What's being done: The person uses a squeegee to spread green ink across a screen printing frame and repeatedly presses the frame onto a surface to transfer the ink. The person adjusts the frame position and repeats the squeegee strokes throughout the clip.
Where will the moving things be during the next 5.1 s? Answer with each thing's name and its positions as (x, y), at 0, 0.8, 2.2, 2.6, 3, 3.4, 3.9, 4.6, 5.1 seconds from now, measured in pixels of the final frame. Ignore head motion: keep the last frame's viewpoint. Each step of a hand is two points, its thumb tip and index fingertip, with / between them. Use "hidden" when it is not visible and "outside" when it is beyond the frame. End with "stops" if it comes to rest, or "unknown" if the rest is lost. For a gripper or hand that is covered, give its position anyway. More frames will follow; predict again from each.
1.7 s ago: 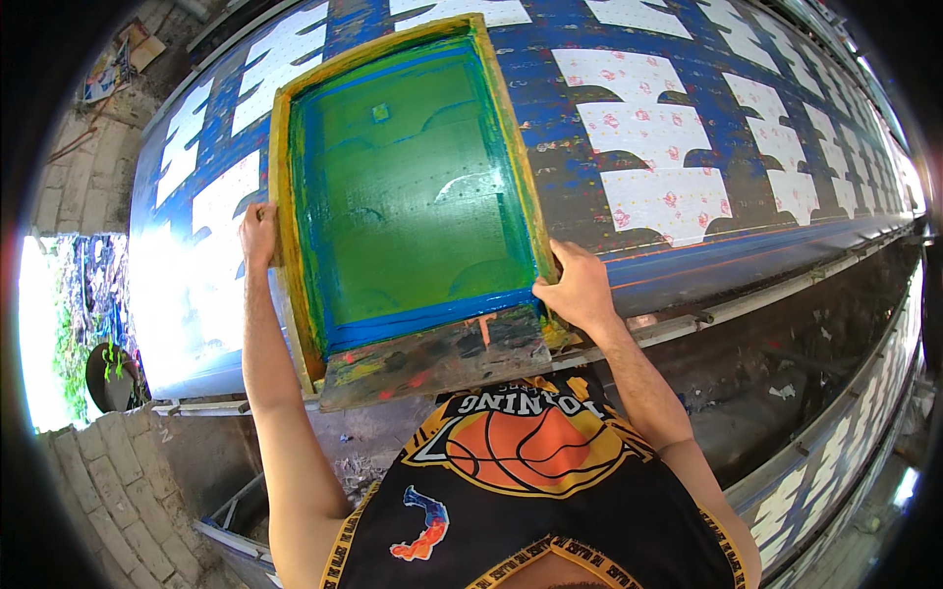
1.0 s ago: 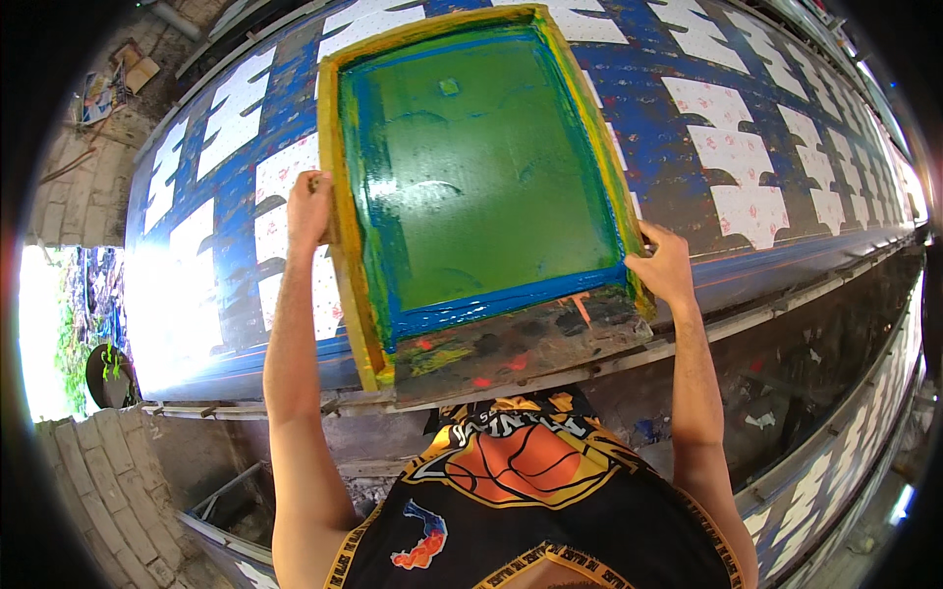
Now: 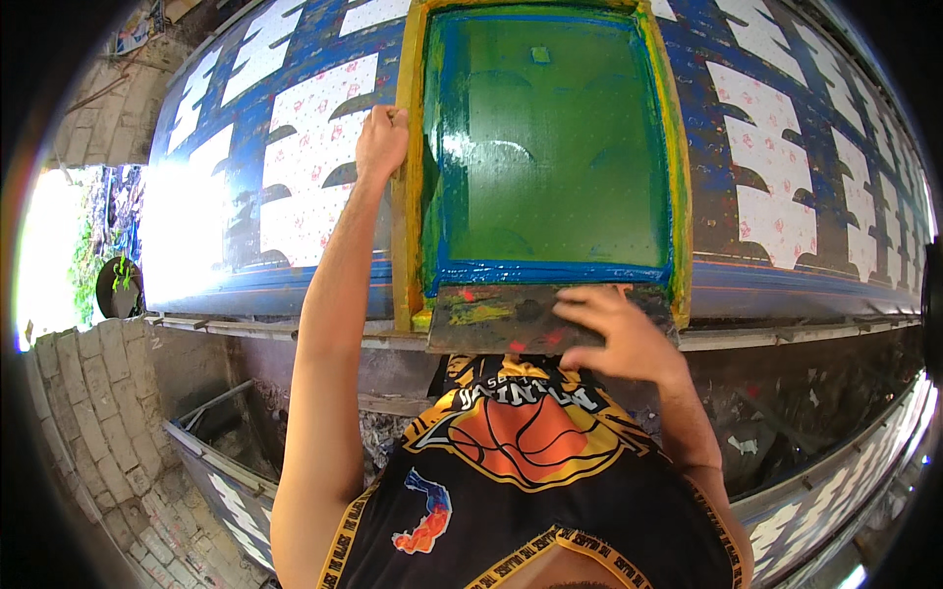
yellow screen printing frame with green mesh: (545, 147) (548, 157) (538, 152) (540, 156) (548, 160) (546, 156) (543, 150) (558, 141) (729, 145)
paint-stained wooden squeegee: (548, 320) (553, 307) (537, 10) (548, 96) (562, 280) (563, 290) (564, 319) (566, 322) (749, 310)
left hand: (402, 111)/(391, 111) (415, 107)/(402, 105) (393, 117)/(394, 126) (396, 109)/(395, 117) (402, 102)/(398, 111) (409, 109)/(396, 107) (398, 113)/(386, 110) (387, 120)/(376, 117) (582, 73)/(559, 68)
right hand: (580, 349)/(573, 301) (592, 320)/(570, 287) (548, 12)/(547, 4) (566, 98)/(561, 92) (588, 283)/(575, 268) (594, 306)/(579, 282) (569, 357)/(572, 307) (676, 250)/(688, 222) (799, 249)/(803, 228)

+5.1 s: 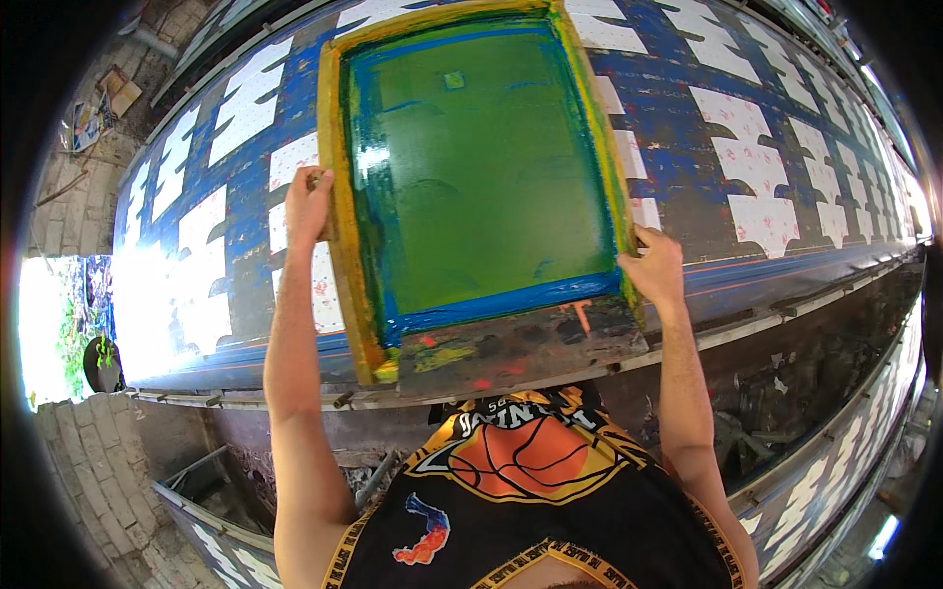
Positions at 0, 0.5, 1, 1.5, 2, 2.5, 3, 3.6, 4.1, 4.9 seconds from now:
yellow screen printing frame with green mesh: (479, 177) (565, 182) (552, 192) (562, 199) (563, 202) (562, 199) (552, 195) (553, 194) (552, 197) (563, 207)
paint-stained wooden squeegee: (523, 350) (609, 345) (603, 344) (604, 330) (598, 321) (581, 269) (538, 86) (537, 80) (538, 64) (598, 312)
left hand: (328, 171)/(318, 171) (414, 170)/(400, 171) (414, 166)/(403, 171) (420, 163)/(412, 170) (427, 161)/(418, 167) (430, 162)/(422, 168) (423, 167)/(418, 175) (419, 168)/(415, 177) (419, 170)/(415, 177) (427, 158)/(416, 166)
right hand: (622, 256)/(630, 227) (686, 265)/(692, 238) (653, 317)/(652, 282) (633, 335)/(614, 313) (636, 323)/(614, 302) (612, 275)/(591, 251) (555, 91)/(540, 80) (559, 84)/(541, 73) (554, 67)/(544, 56) (632, 316)/(608, 297)

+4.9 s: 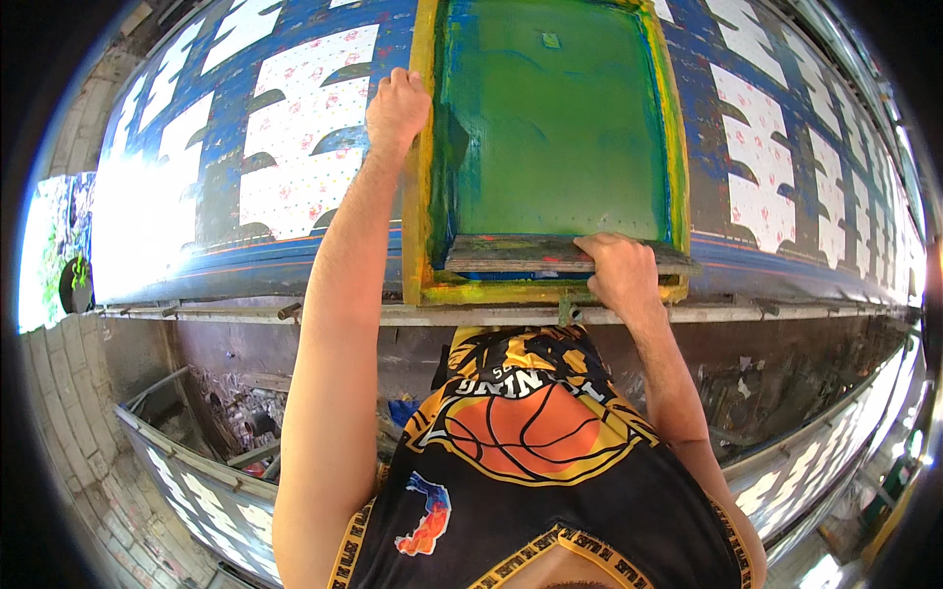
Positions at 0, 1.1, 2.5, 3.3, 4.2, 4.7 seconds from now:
yellow screen printing frame with green mesh: (551, 144) (537, 131) (750, 159) (730, 172) (746, 187) (747, 183)
paint-stained wooden squeegee: (569, 256) (560, 290) (760, 289) (767, 296) (771, 282) (760, 251)
left hand: (416, 72)/(405, 81) (399, 83)/(383, 85) (655, 95)/(633, 87) (673, 102)/(649, 100) (690, 107)/(666, 102) (689, 107)/(667, 104)
right hand: (605, 266)/(582, 241) (671, 227)/(684, 205) (794, 248)/(800, 226) (778, 307)/(779, 277) (788, 288)/(779, 270) (774, 260)/(768, 240)

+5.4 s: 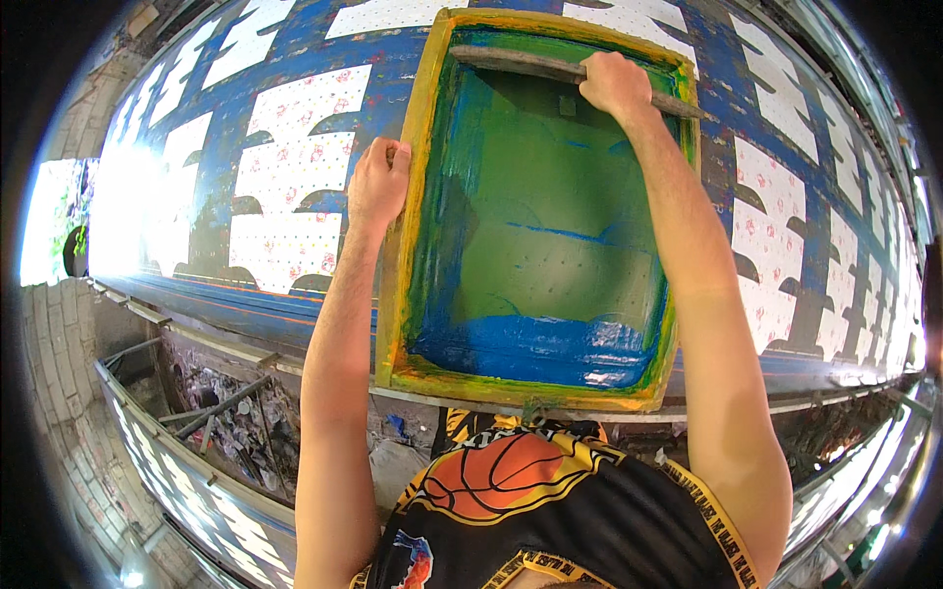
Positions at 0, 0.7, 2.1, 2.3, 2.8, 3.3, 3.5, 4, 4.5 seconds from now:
yellow screen printing frame with green mesh: (545, 206) (543, 216) (546, 195) (541, 192) (559, 200) (679, 215) (738, 241) (764, 262) (731, 247)
paint-stained wooden squeegee: (575, 75) (571, 120) (529, 382) (534, 381) (532, 381) (658, 387) (718, 389) (741, 395) (725, 390)
left hand: (404, 144)/(395, 149) (402, 142)/(392, 147) (402, 138)/(389, 134) (397, 140)/(385, 137) (390, 145)/(378, 143) (506, 125)/(483, 121) (620, 156)/(595, 147) (675, 185)/(652, 171) (674, 186)/(652, 173)
right hand: (590, 83)/(589, 76) (594, 129)/(596, 122) (605, 394)/(620, 352) (666, 335)/(688, 308) (646, 335)/(669, 300) (739, 333)/(755, 299) (775, 340)/(789, 312) (786, 351)/(798, 327) (752, 419)/(758, 395)

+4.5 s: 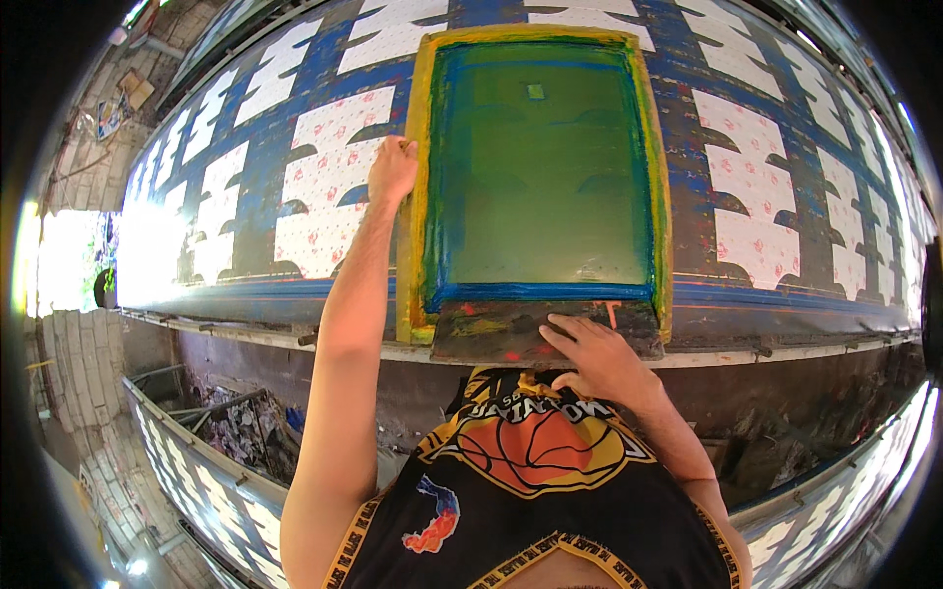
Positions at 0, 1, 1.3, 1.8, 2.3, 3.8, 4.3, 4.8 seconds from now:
paint-stained wooden squeegee: (545, 333) (549, 308) (555, 308) (552, 309) (540, 171) (541, 102) (543, 292) (546, 315)
right hand: (567, 362)/(555, 324) (576, 323)/(555, 292) (576, 323)/(555, 291) (579, 321)/(555, 290) (561, 178)/(547, 162) (557, 104)/(552, 101) (562, 298)/(547, 277) (563, 328)/(548, 304)

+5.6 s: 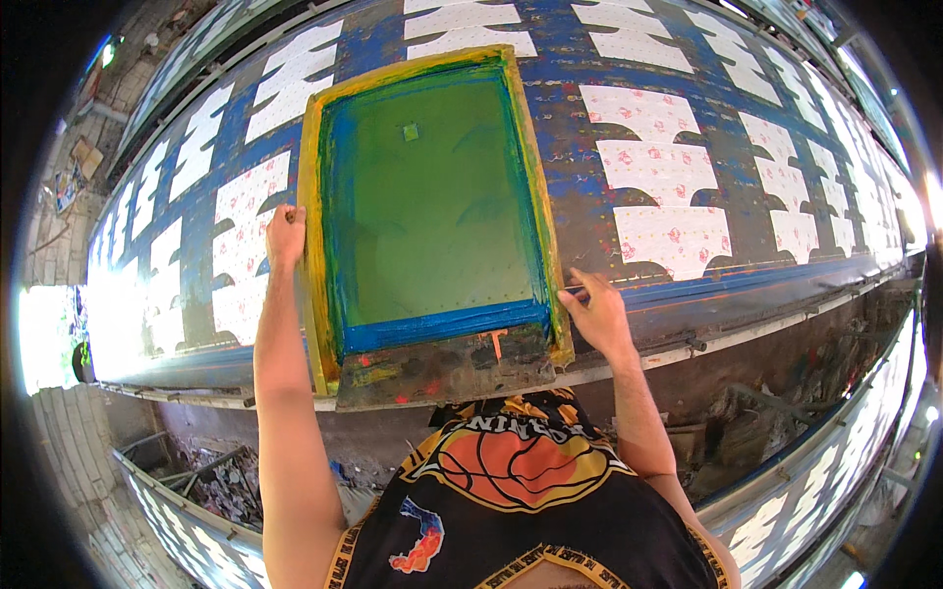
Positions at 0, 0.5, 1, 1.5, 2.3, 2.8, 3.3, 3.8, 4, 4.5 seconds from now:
yellow screen printing frame with green mesh: (430, 214) (430, 209) (514, 190) (654, 181) (636, 193) (649, 200) (656, 203) (650, 194) (646, 195) (640, 201)
paint-stained wooden squeegee: (445, 370) (446, 372) (539, 358) (685, 329) (665, 334) (674, 317) (674, 305) (659, 192) (647, 121) (635, 65)
left hand: (301, 208)/(293, 211) (300, 210)/(293, 214) (346, 178)/(335, 183) (520, 157)/(500, 153) (539, 155)/(515, 158) (544, 147)/(524, 154) (547, 147)/(532, 155) (546, 151)/(532, 157) (540, 153)/(528, 159) (533, 157)/(521, 163)
right hand: (563, 295)/(573, 270) (551, 297)/(565, 268) (642, 274)/(649, 248) (743, 267)/(745, 245) (705, 354)/(696, 327) (708, 324)/(696, 301) (710, 313)/(695, 290) (683, 202)/(664, 183) (661, 130)/(645, 120) (630, 62)/(622, 51)

